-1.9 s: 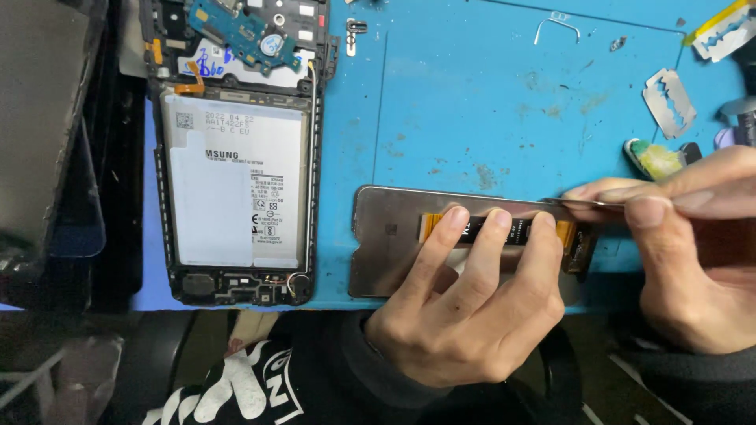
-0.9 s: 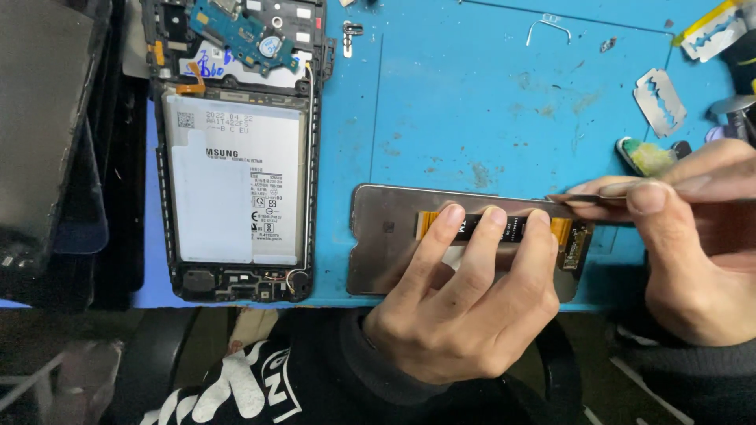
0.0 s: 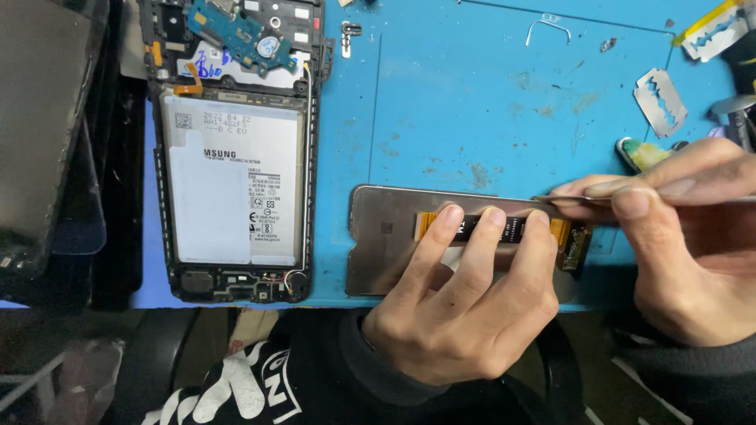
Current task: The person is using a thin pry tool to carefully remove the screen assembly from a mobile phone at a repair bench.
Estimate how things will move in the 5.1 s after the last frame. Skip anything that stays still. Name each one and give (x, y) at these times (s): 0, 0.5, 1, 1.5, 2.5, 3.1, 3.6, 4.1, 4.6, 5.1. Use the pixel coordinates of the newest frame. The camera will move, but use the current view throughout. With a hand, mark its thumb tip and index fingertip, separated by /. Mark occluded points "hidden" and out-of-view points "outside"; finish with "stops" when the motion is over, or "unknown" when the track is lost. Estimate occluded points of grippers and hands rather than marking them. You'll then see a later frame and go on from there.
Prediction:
thin metal pry tool: (661, 202) (670, 204) (664, 202) (671, 201) (684, 209) (662, 205) (666, 205) (674, 204) (663, 202) (681, 211)
left hand: (532, 266)/(526, 247) (532, 263)/(525, 251) (531, 266)/(531, 250) (531, 270)/(522, 256) (538, 274)/(519, 266) (529, 265)/(528, 248) (532, 270)/(522, 259) (530, 272)/(513, 264) (532, 268)/(518, 259) (534, 267)/(526, 247)
right hand: (639, 187)/(664, 190) (638, 181)/(626, 200) (636, 179)/(642, 179) (647, 173)/(654, 186) (657, 189)/(632, 203) (638, 186)/(657, 193) (640, 187)/(661, 193) (644, 179)/(634, 196) (638, 181)/(647, 183) (654, 180)/(636, 201)

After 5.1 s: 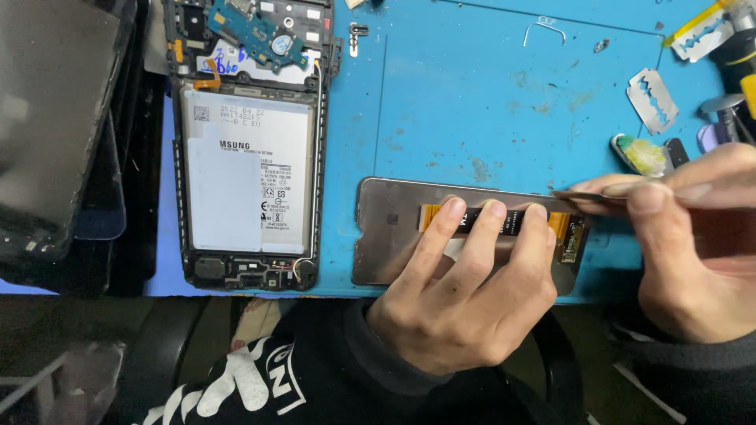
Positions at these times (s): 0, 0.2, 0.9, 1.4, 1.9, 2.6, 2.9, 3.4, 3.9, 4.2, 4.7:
thin metal pry tool: (676, 204) (677, 204) (667, 205) (691, 207) (655, 203) (659, 199) (660, 204) (656, 205) (661, 205) (660, 204) (655, 204)
left hand: (531, 261)/(523, 242) (531, 259)/(527, 242) (529, 258)/(528, 242) (532, 261)/(531, 245) (532, 259)/(532, 241) (530, 263)/(527, 242) (529, 264)/(526, 243) (532, 262)/(520, 251) (542, 263)/(517, 256) (532, 260)/(522, 250) (531, 259)/(530, 243)
right hand: (649, 174)/(632, 196) (648, 175)/(644, 202) (645, 182)/(654, 197) (668, 183)/(655, 197) (624, 182)/(628, 195) (631, 177)/(643, 184) (633, 179)/(641, 190) (619, 178)/(618, 193) (628, 183)/(634, 204) (629, 180)/(634, 201) (618, 179)/(624, 195)

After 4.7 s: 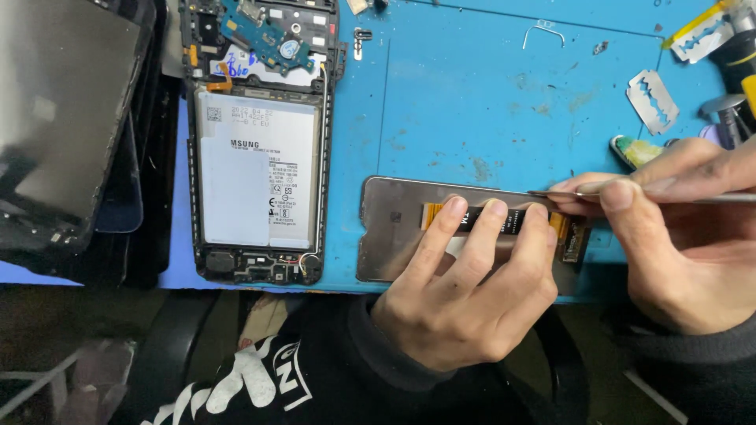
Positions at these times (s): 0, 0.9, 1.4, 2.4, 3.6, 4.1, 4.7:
thin metal pry tool: (652, 198) (669, 205) (673, 198) (651, 193) (655, 192) (652, 201) (671, 197)
right hand: (616, 174)/(622, 190) (630, 177)/(628, 204) (633, 168)/(632, 193) (622, 173)/(625, 180) (624, 169)/(638, 175) (617, 175)/(613, 199) (640, 164)/(628, 190)

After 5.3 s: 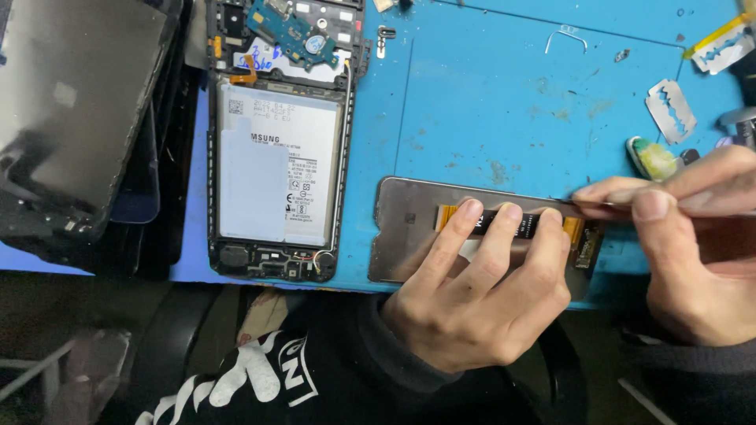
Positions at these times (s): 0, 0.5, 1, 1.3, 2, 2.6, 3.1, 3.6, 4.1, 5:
thin metal pry tool: (680, 213) (677, 210) (666, 215) (669, 217) (677, 220) (677, 211) (677, 200) (673, 194) (662, 191) (705, 216)
left hand: (554, 263)/(531, 257) (554, 261)/(531, 255) (544, 259)/(544, 241) (543, 260)/(543, 241) (544, 257)/(543, 242) (540, 259)/(535, 245) (545, 264)/(538, 245) (541, 260)/(538, 243) (542, 262)/(540, 242) (541, 254)/(546, 238)
right hand: (655, 183)/(637, 211) (652, 186)/(653, 203) (629, 189)/(623, 207) (639, 194)/(627, 214) (640, 192)/(632, 212) (642, 183)/(632, 214) (649, 176)/(654, 191) (648, 170)/(653, 181) (635, 171)/(643, 175) (668, 199)/(637, 217)

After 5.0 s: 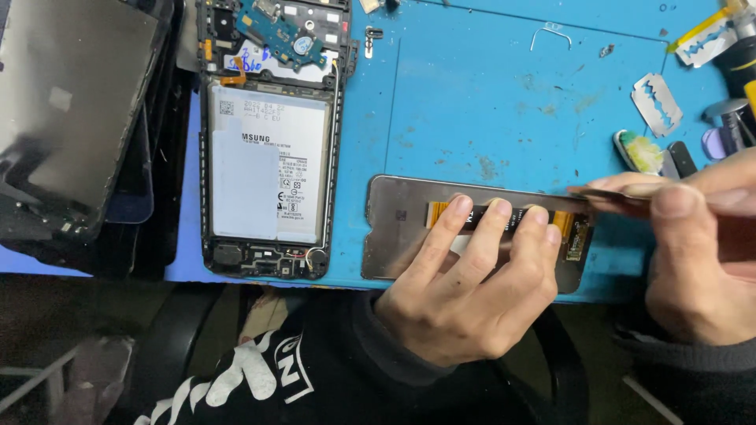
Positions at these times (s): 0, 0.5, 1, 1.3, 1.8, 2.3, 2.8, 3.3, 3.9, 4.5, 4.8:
thin metal pry tool: (697, 208) (676, 212) (660, 242) (666, 233) (660, 233) (660, 225) (710, 192) outside outside (700, 234) (639, 244)
left hand: (535, 248)/(539, 232) (536, 249)/(538, 235) (536, 249)/(542, 233) (537, 249)/(542, 234) (536, 250)/(542, 235) (533, 249)/(540, 234) (536, 256)/(546, 236) (555, 290)/(572, 255) (558, 293)/(591, 244) (543, 304)/(571, 266) (545, 296)/(569, 259)
right hand: (660, 192)/(631, 211) (643, 182)/(641, 197) (615, 205)/(596, 226) (629, 198)/(629, 211) (621, 203)/(626, 212) (618, 196)/(629, 204) (730, 209)/(682, 204) outside outside (636, 211)/(652, 200) (591, 234)/(605, 213)

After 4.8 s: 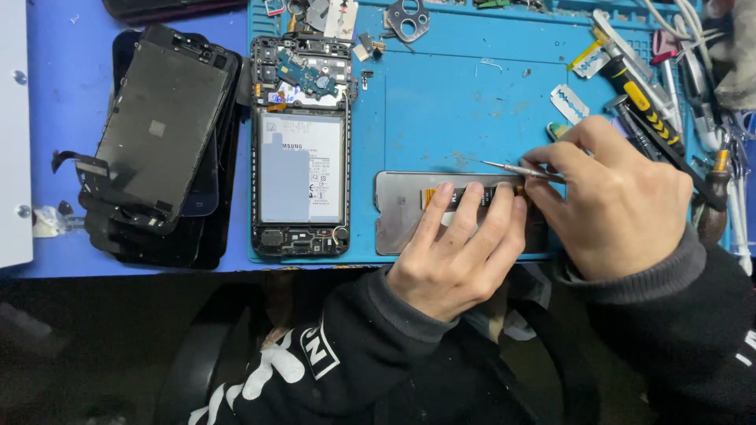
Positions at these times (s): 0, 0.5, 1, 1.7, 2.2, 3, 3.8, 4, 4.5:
thin metal pry tool: (561, 179) (557, 176) (718, 259) (688, 315) (613, 158) (677, 256) (722, 232) (701, 154) (688, 134)
left hand: (504, 231)/(514, 197) (503, 227)/(510, 198) (501, 226)/(512, 195) (504, 222)/(517, 195) (506, 227)/(518, 196) (501, 225)/(511, 194) (528, 234)/(544, 203) (511, 221)/(527, 194) (529, 243)/(478, 149)
right hand: (528, 182)/(532, 162) (520, 178)/(521, 154) (666, 270)/(669, 264) (677, 309)/(632, 284) (599, 159)/(601, 135) (648, 259)/(638, 246) (705, 242)/(677, 234) (665, 145)/(627, 125) (731, 105)/(681, 103)

